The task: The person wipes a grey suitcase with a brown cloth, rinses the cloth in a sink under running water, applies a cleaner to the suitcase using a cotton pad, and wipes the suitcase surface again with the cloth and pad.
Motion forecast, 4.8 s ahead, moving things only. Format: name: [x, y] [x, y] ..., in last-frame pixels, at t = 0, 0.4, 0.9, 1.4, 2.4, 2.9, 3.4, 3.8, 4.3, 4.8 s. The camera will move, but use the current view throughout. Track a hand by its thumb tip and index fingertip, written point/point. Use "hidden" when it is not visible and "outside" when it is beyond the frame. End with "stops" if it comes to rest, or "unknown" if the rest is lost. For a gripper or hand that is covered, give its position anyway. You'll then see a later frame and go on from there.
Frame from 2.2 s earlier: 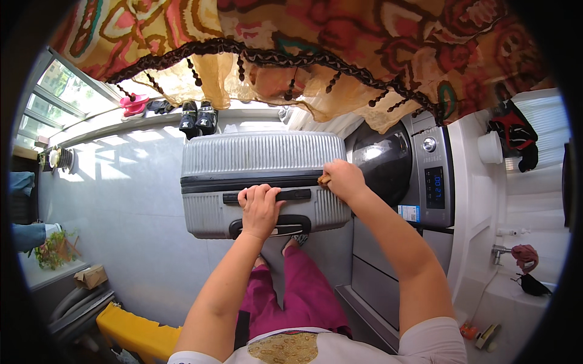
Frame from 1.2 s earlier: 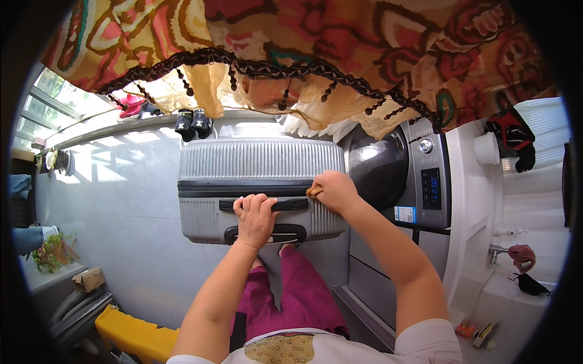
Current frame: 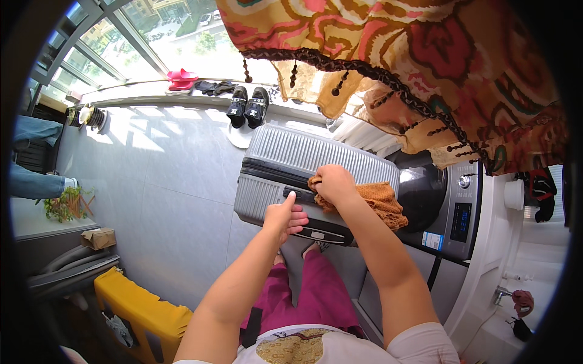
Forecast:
grey ribbed suitcase: [314, 182] [313, 185] [312, 189] [313, 195] [329, 200] [325, 203] [326, 206] [325, 206] [327, 207] [322, 208]
brown cloth: [372, 202] [370, 203] [367, 207] [361, 203] [264, 220] [267, 227] [268, 233] [270, 234] [265, 234] [260, 236]
left hand: [294, 190]/[300, 209] [302, 190]/[300, 211] [300, 198]/[298, 215] [305, 209]/[304, 222] [215, 203]/[208, 186] [293, 207]/[301, 197] [280, 209]/[282, 208] [290, 206]/[287, 205] [279, 207]/[279, 205] [272, 207]/[270, 204]
right hand: [313, 182]/[316, 180] [312, 198]/[311, 196] [288, 189]/[288, 183] [294, 202]/[296, 198] [289, 229]/[291, 211] [304, 223]/[311, 211] [302, 225]/[308, 213] [302, 225]/[307, 214] [304, 226]/[309, 223] [300, 229]/[305, 226]

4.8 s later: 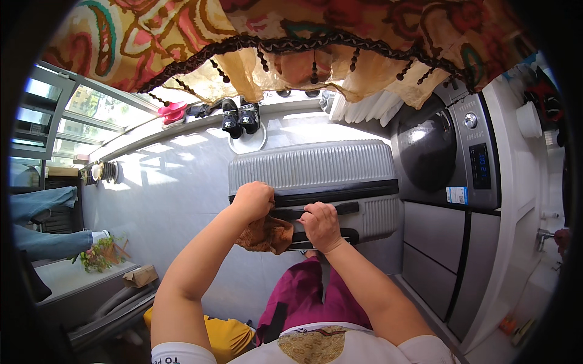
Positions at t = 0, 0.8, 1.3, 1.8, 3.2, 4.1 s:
brown cloth: [267, 235] [266, 241] [269, 233] [267, 236] [274, 246] [276, 241]
left hand: [271, 204]/[269, 201] [271, 211]/[268, 209] [289, 200]/[287, 196] [282, 204]/[282, 202] [273, 226]/[272, 223] [272, 211]/[272, 209]
right hand: [301, 218]/[304, 214] [296, 224]/[298, 219] [297, 221]/[300, 216] [297, 220]/[302, 214] [322, 214]/[335, 192] [323, 209]/[334, 189]

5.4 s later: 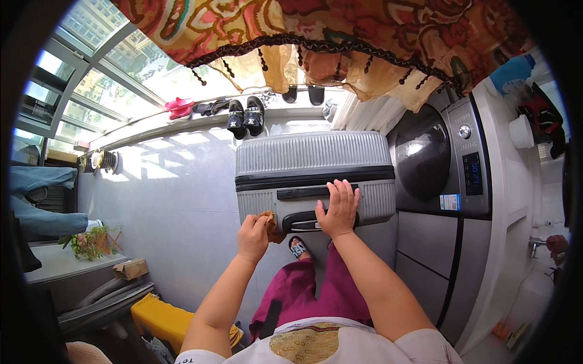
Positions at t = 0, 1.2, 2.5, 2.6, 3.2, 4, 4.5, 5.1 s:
grey ribbed suitcase: [315, 179] [501, 248] hidden hidden hidden hidden hidden hidden
brown cloth: [272, 228] [524, 254] [515, 260] [515, 258] [517, 249] [515, 252] [526, 250] [517, 249]
left hand: [267, 222]/[266, 218] [533, 225]/[533, 224] [515, 258]/[518, 259] [514, 260]/[518, 262] [517, 239]/[512, 246] [510, 251]/[513, 240] [541, 252]/[539, 252] [535, 251]/[533, 248]
right hand: [320, 202]/[330, 183] [529, 266]/[528, 263] [522, 254]/[515, 251] [521, 254]/[515, 251] [531, 251]/[527, 245] [527, 251]/[526, 247] [516, 254]/[515, 250] [505, 256]/[504, 253]

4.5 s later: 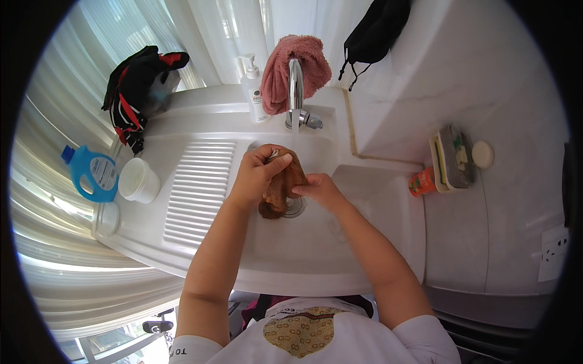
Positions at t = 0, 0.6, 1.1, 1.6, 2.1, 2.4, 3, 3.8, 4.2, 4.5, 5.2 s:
brown cloth: [283, 184] [285, 189] [283, 199] [285, 206] [291, 210] [290, 198] [280, 199] [293, 202] [295, 201] [302, 196] [293, 189]
left hand: [286, 156]/[289, 154] [286, 162]/[284, 162] [284, 177]/[283, 167] [283, 196]/[280, 189] [286, 180]/[287, 184] [279, 161]/[277, 167] [277, 154]/[276, 157] [278, 184]/[283, 182] [287, 196]/[288, 197] [280, 200]/[281, 194] [280, 181]/[286, 185]
right hand: [293, 190]/[291, 185] [299, 198]/[299, 189] [294, 203]/[295, 194] [292, 198]/[292, 192] [285, 200]/[290, 202] [308, 213]/[312, 204] [313, 233]/[313, 224] [301, 181]/[299, 186] [299, 180]/[298, 185] [308, 158]/[300, 165] [296, 162]/[293, 156]

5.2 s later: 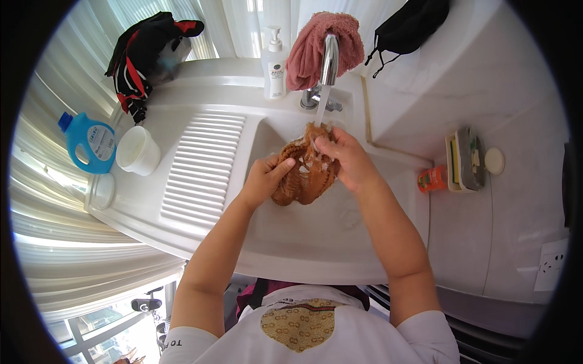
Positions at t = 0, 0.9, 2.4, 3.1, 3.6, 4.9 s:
brown cloth: [306, 169] [272, 164] [289, 177] [281, 158] [292, 180] [291, 161]
round metal sink strainer: hidden [292, 184] [349, 234] stops
left hand: [293, 160]/[297, 165] [277, 165]/[277, 160] [285, 155]/[284, 152] [283, 143]/[282, 136] [289, 168]/[296, 153] [282, 128]/[287, 134]
right hand: [315, 141]/[311, 135] [297, 191]/[300, 185] [301, 197]/[296, 186] [289, 169]/[283, 153] [300, 180]/[302, 165] [305, 177]/[303, 154]

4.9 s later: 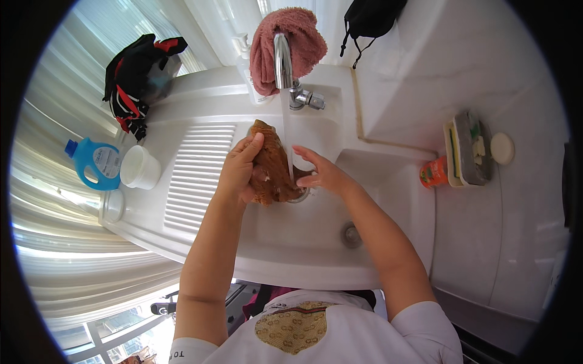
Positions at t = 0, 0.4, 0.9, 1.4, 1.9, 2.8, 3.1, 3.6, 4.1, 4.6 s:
brown cloth: [272, 167] [277, 169] [295, 171] [318, 164] [315, 158] [272, 161] [270, 172] [268, 174] [272, 159] [277, 174]
left hand: [259, 136]/[268, 140] [255, 121]/[263, 130] [283, 128]/[279, 127] [297, 197]/[296, 187] [300, 196]/[303, 185] [263, 129]/[263, 128] [276, 140]/[277, 146] [283, 153]/[278, 151] [262, 114]/[267, 123] [277, 152]/[277, 155]
right hand: [296, 180]/[294, 157] [301, 194]/[300, 189] [301, 143]/[292, 144] [313, 115]/[313, 128] [308, 114]/[304, 127] [294, 174]/[294, 171] [284, 157]/[279, 153] [294, 176]/[286, 162] [302, 178]/[299, 178] [270, 143]/[271, 141]

